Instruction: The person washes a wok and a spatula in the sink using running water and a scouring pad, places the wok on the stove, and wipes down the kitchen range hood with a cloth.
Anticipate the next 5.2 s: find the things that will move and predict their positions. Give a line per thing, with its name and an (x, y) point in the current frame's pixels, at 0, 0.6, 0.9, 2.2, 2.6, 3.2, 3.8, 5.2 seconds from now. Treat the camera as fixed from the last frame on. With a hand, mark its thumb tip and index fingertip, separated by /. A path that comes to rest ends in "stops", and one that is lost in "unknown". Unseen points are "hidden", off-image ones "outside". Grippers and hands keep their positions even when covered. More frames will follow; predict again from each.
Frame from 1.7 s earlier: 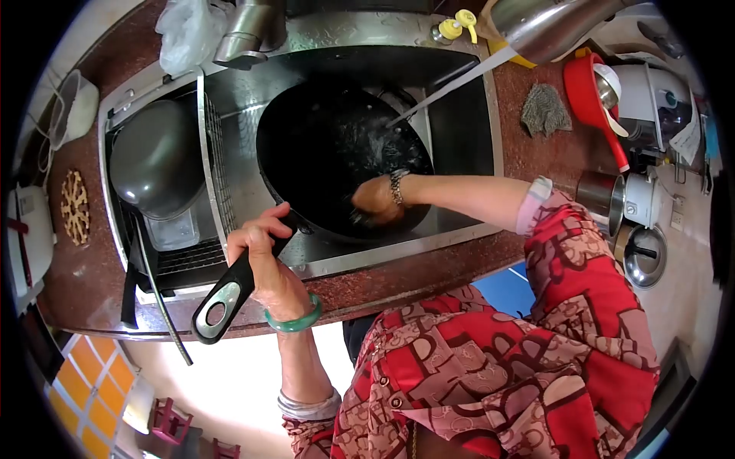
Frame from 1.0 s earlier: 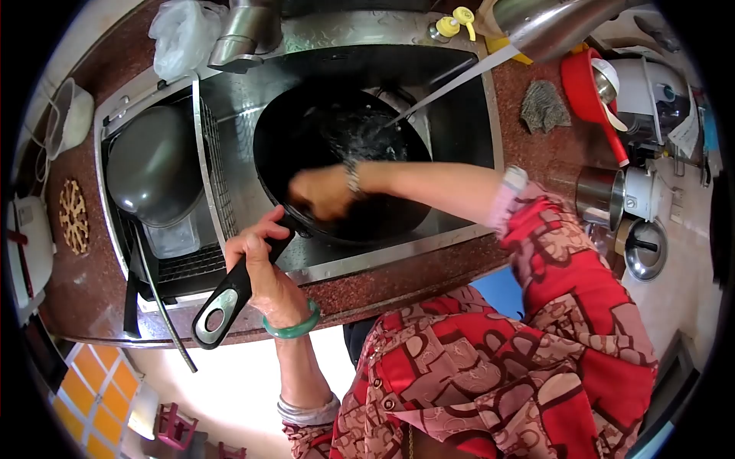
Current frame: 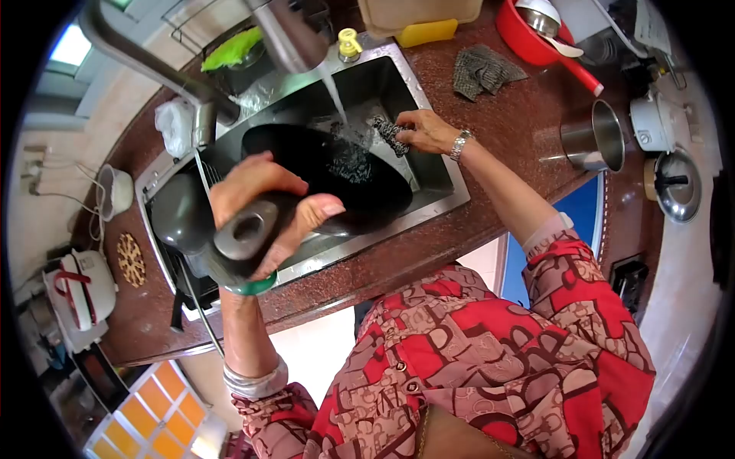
black wok with long handle and loop handle: (325, 178) (325, 170) (316, 161) (308, 149) (305, 152) (305, 146) (299, 155) (288, 164)
steel wool scouring pad: (390, 134) (405, 100) (376, 125) (341, 101) (369, 135) (361, 143) (352, 151) hidden
steel gooseneck faucet: (270, 17) (270, 17) (270, 17) (270, 17) (270, 17) (270, 17) (270, 17) (181, 11)
left hand: (337, 208)/(298, 189) (129, 122)/(154, 144) (153, 78)/(168, 103) (162, 71)/(173, 110) (167, 67)/(176, 95) (169, 67)/(180, 94) (171, 64)/(179, 93) (164, 63)/(177, 83)
right hand: (398, 138)/(401, 133) (434, 108)/(425, 75) (399, 134)/(398, 109) (351, 129)/(362, 104) (372, 145)/(382, 137) (276, 207)/(264, 190) (333, 177)/(345, 159) (235, 118)/(287, 85)

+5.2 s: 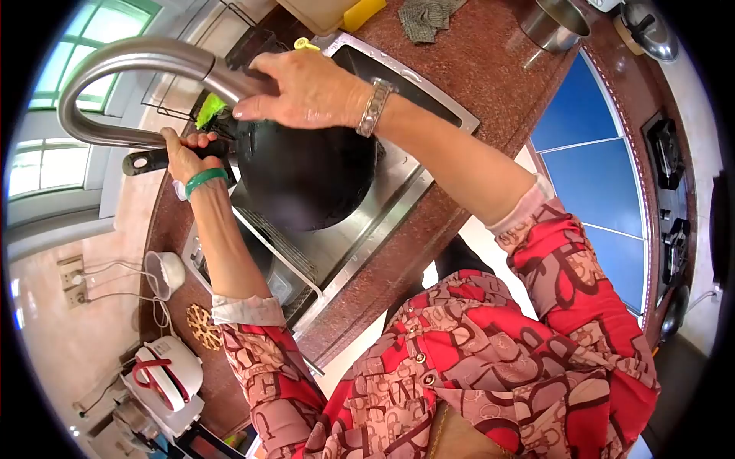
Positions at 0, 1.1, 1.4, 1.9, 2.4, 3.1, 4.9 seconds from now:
black wok with long handle and loop handle: (304, 161) (320, 169) (337, 167) (344, 185) (344, 190) (439, 224) hidden
grey-brown knitted cloth: (428, 17) (428, 17) (428, 17) (428, 17) (430, 15) (573, 204) hidden
steel gooseneck faucet: (167, 54) (173, 41) (181, 54) stops
left hand: (162, 127)/(180, 138) (173, 169)/(198, 193) (187, 153)/(222, 183) (86, 316)/(173, 312) (74, 345)/(168, 335) (173, 426)/(282, 393) unknown
right hand: (238, 118)/(267, 85) (262, 89)/(276, 60) (353, 77)/(356, 82) (377, 103)/(380, 117) (397, 22)/outside (488, 189)/(501, 132) unknown

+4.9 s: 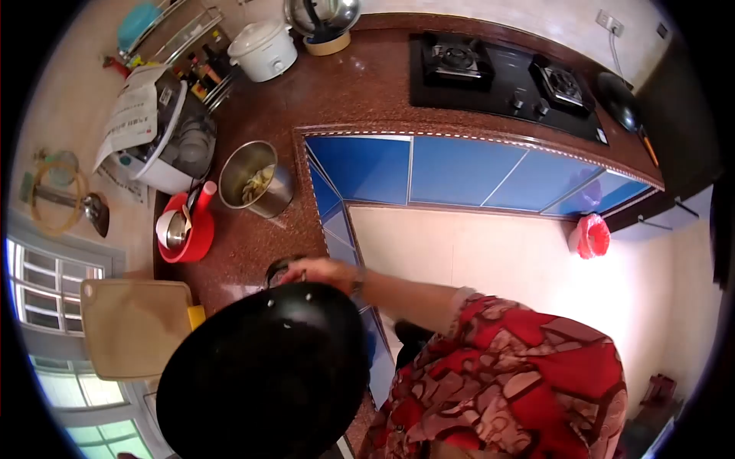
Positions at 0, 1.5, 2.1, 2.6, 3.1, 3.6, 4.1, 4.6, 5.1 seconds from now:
black wok with long handle and loop handle: hidden (325, 78) (354, 72) stops
grey-brown knitted cloth: hidden hidden (273, 312) (273, 312) (273, 312) (273, 317) (225, 320) (329, 246) (447, 101)

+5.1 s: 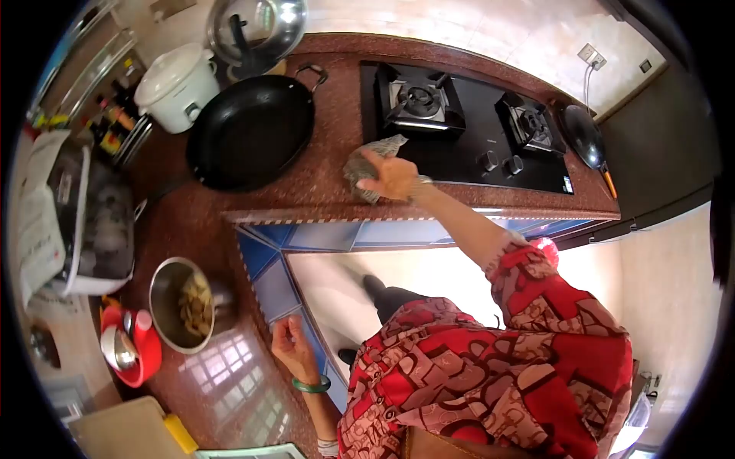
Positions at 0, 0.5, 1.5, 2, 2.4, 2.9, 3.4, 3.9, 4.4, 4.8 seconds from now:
grey-brown knitted cloth: (371, 168) (334, 163) outside (468, 75) (454, 175) (452, 168) (452, 168) (450, 164) (504, 13) hidden
left hand: (291, 321)/(297, 322) (340, 223)/(338, 227) (355, 192)/(338, 164) (350, 185)/(341, 168) (382, 242)/(373, 252) (367, 209)/(367, 206) (337, 287)/(338, 288) (382, 188)/(386, 178) (432, 88)/(433, 83) unknown
right hand: (363, 185)/(367, 155) (328, 171)/(329, 164) outside (475, 58)/(467, 53) (470, 160)/(464, 151) (461, 218)/(458, 222) (508, 270)/(510, 269) (463, 170)/(467, 148) (480, 90)/(471, 78) unknown

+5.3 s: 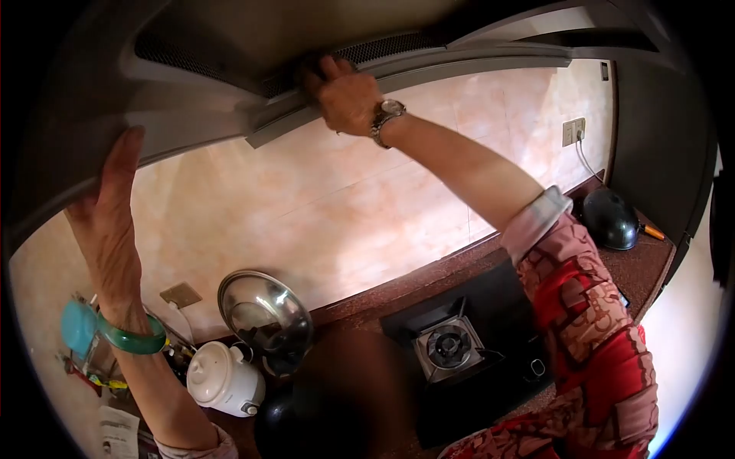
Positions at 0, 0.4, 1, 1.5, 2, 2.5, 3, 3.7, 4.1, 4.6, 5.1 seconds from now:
grey-brown knitted cloth: (312, 78) (427, 63) (366, 62) (310, 86) (414, 67) (294, 85) (438, 64) (341, 83) (355, 63) (252, 130) (256, 150)
left hand: (134, 142)/(104, 103) (133, 150)/(116, 124) (126, 155)/(110, 127) (134, 146)/(113, 122) (133, 152)/(111, 128) (134, 150)/(114, 121) (133, 149)/(116, 126) (129, 147)/(114, 123) (134, 143)/(113, 120) (136, 144)/(114, 120) (131, 148)/(115, 124)
right hand: (327, 102)/(305, 67) (389, 68)/(393, 45) (377, 85)/(348, 58) (293, 107)/(282, 88) (401, 73)/(387, 46) (302, 103)/(291, 92) (397, 69)/(390, 54) (344, 86)/(337, 71) (348, 84)/(351, 82) (262, 116)/(245, 74) (255, 124)/(257, 76)

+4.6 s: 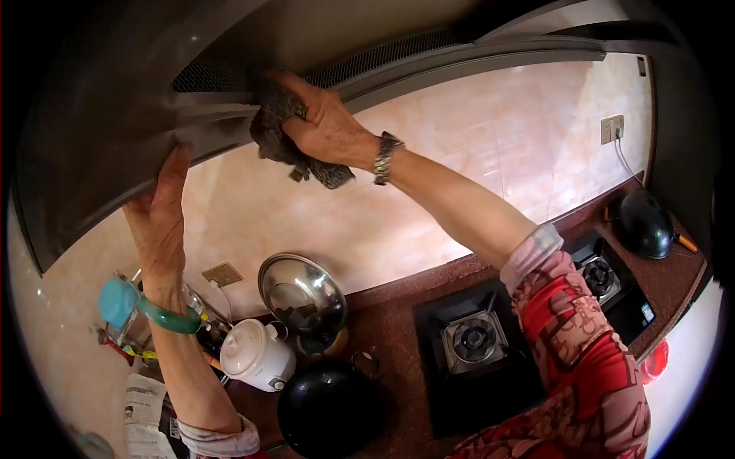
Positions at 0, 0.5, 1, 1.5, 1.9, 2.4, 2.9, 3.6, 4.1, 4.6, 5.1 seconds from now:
grey-brown knitted cloth: (287, 132) (293, 147) (301, 137) (230, 131) (270, 144) (323, 153) (357, 99) outside (419, 49) (514, 145) (592, 53)
left hand: (183, 151)/(160, 130) (178, 154)/(162, 133) (183, 157)/(165, 136) (173, 155)/(156, 124) (182, 153)/(159, 125) (231, 198)/(233, 191) (341, 126)/(321, 85) (119, 175)/(102, 163) (230, 202)/(217, 187) (448, 121)/(459, 116) (565, 14)/outside
right hand: (295, 119)/(277, 81) (291, 124)/(290, 79) (304, 126)/(303, 88) (234, 150)/(217, 70) (265, 125)/(240, 86) (326, 127)/(300, 112) (406, 98)/(387, 131) outside (438, 32)/(430, 35) (587, 144)/(573, 82) (700, 193)/(696, 180)

